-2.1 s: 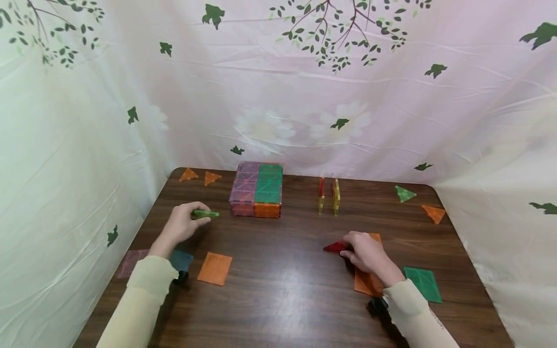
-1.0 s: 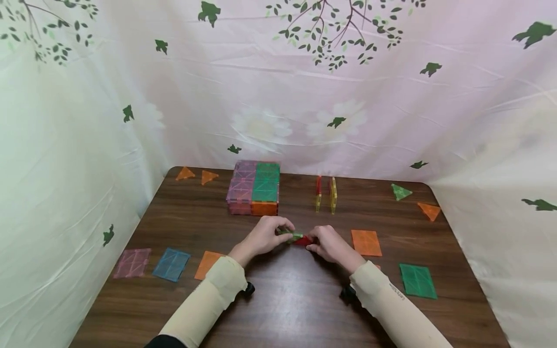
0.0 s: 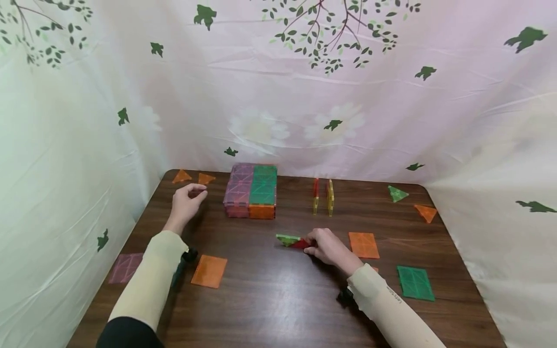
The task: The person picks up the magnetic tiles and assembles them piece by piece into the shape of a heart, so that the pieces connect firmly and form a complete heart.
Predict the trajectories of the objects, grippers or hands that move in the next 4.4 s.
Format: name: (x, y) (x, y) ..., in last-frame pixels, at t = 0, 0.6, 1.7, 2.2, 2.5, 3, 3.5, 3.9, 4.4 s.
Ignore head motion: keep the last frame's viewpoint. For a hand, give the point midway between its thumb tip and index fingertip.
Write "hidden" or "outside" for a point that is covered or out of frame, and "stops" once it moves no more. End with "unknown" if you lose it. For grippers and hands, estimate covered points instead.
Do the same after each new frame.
light green triangle tile: (287, 240) (287, 240) (287, 240) (287, 240) (287, 240) (287, 240) (288, 241) (289, 246) (348, 191)
red triangle tile: (301, 245) (300, 245) (300, 245) (300, 245) (300, 245) (300, 244) (300, 244) (303, 251) (352, 206)
orange triangle tile: (205, 179) (207, 182) (198, 210) (200, 217) (240, 232) (273, 239) (276, 241) (275, 243) (334, 182)
left hand: (208, 189) (206, 193) (205, 212) (208, 216) (245, 232) (281, 241) (281, 244) (280, 246) (281, 251)
right hand: (312, 252) (312, 253) (313, 253) (313, 252) (313, 253) (313, 253) (313, 253) (313, 260) (360, 220)

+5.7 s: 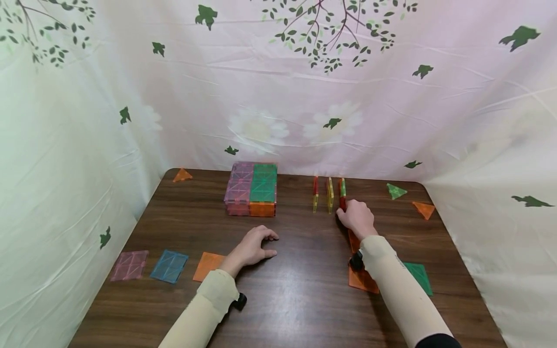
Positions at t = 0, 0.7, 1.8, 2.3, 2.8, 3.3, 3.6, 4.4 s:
orange triangle tile: (182, 176) (182, 176) (182, 176) (186, 173) (186, 189) (187, 204) (191, 204) (270, 241)
orange triangle tile: (425, 210) (425, 210) (425, 210) (425, 210) (420, 210) (415, 208) (416, 215) (408, 216)
left hand: (281, 249) (281, 249) (216, 199) (191, 181) (190, 195) (188, 205) (198, 208) (279, 246)
right hand: (349, 215) (350, 215) (373, 218) (396, 218) (418, 210) (425, 215) (430, 220) (413, 223)

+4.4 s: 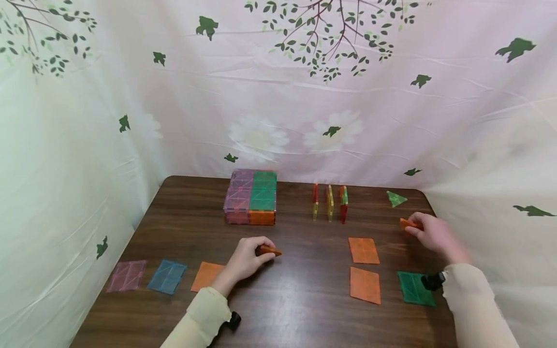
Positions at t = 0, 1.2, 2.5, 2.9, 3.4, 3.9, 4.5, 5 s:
orange triangle tile: (270, 250) (286, 244) stops
orange triangle tile: (408, 224) (300, 238) (301, 246) stops
light green triangle tile: (395, 198) (395, 198) (395, 198) (392, 199) (393, 203) (390, 219) (349, 221) (320, 245)
left hand: (279, 255) (294, 250) stops
right hand: (413, 231) (306, 241) (387, 206) (398, 202) (403, 211) (394, 216) (356, 222) (329, 247)

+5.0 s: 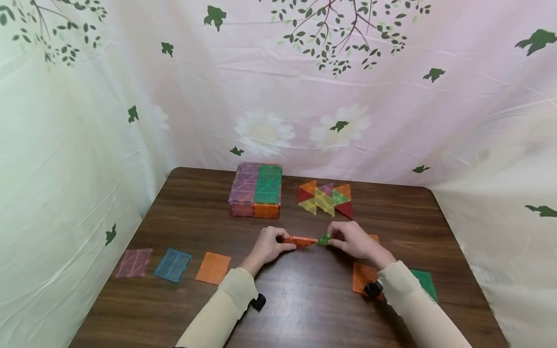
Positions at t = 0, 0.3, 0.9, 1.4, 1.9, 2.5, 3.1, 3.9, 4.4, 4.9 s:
right hand: (333, 243) (326, 248) (330, 235) (345, 198) (347, 201) (350, 200) (353, 207) (346, 201) (343, 197) (339, 200)

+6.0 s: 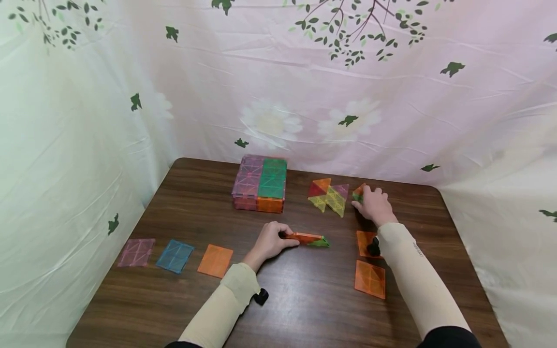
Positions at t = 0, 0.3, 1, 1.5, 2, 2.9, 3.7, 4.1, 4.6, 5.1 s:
light green triangle tile: (356, 196) (359, 195) (373, 192) (383, 190) stops
orange triangle tile: (359, 189) (362, 188) (377, 187) stops
orange triangle tile: (307, 238) (307, 238) (307, 238) (307, 239) (307, 238) (298, 231) stops
light green triangle tile: (320, 242) (320, 242) (321, 242) (320, 243) (320, 243) (311, 234) stops
orange square tile: (365, 244) (365, 244) (365, 244) (365, 244) (365, 244) (369, 241) (358, 238) (356, 236) (355, 234) (350, 225)
orange square tile: (370, 278) (370, 278) (370, 278) (370, 278) (370, 278) (370, 278) (358, 263) (352, 261) (351, 261) (349, 265)
right hand: (364, 195) (370, 195) (389, 194) (392, 198) (391, 197) (375, 240) (368, 235) (360, 240) (359, 240) (353, 232)

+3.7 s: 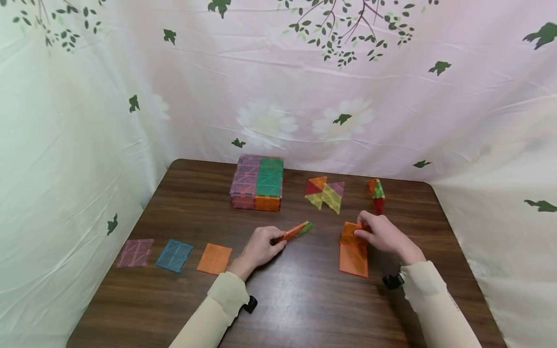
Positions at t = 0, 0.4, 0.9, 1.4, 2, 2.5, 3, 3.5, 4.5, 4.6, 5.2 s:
orange triangle tile: (285, 238) (285, 238) (286, 238) (286, 239) (290, 245) (293, 248) (292, 246) (295, 249) (296, 259) (296, 258) (292, 259)
orange square tile: (353, 235) (351, 233) (350, 231) (345, 223) (320, 224) (316, 228) (321, 227) (313, 227) (309, 229) (309, 229) (300, 226)
left hand: (291, 241) (291, 241) (292, 242) (292, 243) (297, 249) (303, 250) (303, 247) (305, 248) (306, 237) (305, 238) (298, 236)
right hand: (363, 233) (356, 238) (355, 238) (349, 231) (326, 230) (323, 233) (328, 233) (322, 231) (342, 218) (360, 205) (388, 202)

